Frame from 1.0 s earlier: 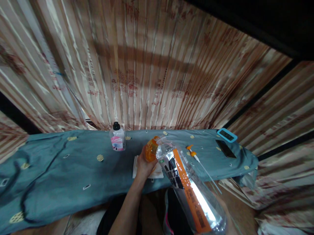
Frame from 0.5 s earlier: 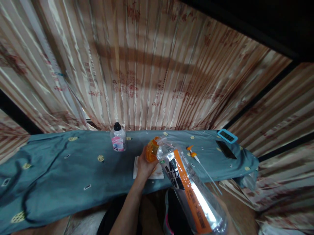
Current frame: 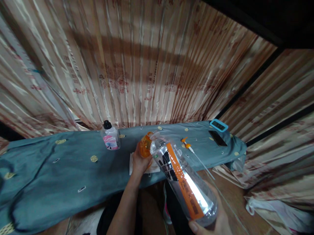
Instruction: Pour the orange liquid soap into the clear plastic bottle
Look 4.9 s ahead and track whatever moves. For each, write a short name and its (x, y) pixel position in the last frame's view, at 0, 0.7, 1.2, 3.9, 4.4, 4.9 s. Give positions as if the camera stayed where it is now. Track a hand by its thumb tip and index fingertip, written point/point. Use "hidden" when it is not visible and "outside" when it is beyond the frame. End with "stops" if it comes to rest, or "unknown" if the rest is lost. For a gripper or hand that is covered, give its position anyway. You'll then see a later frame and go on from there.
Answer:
right hand: (194, 213)/(200, 182) (172, 215)/(194, 169) (200, 218)/(202, 184) unknown

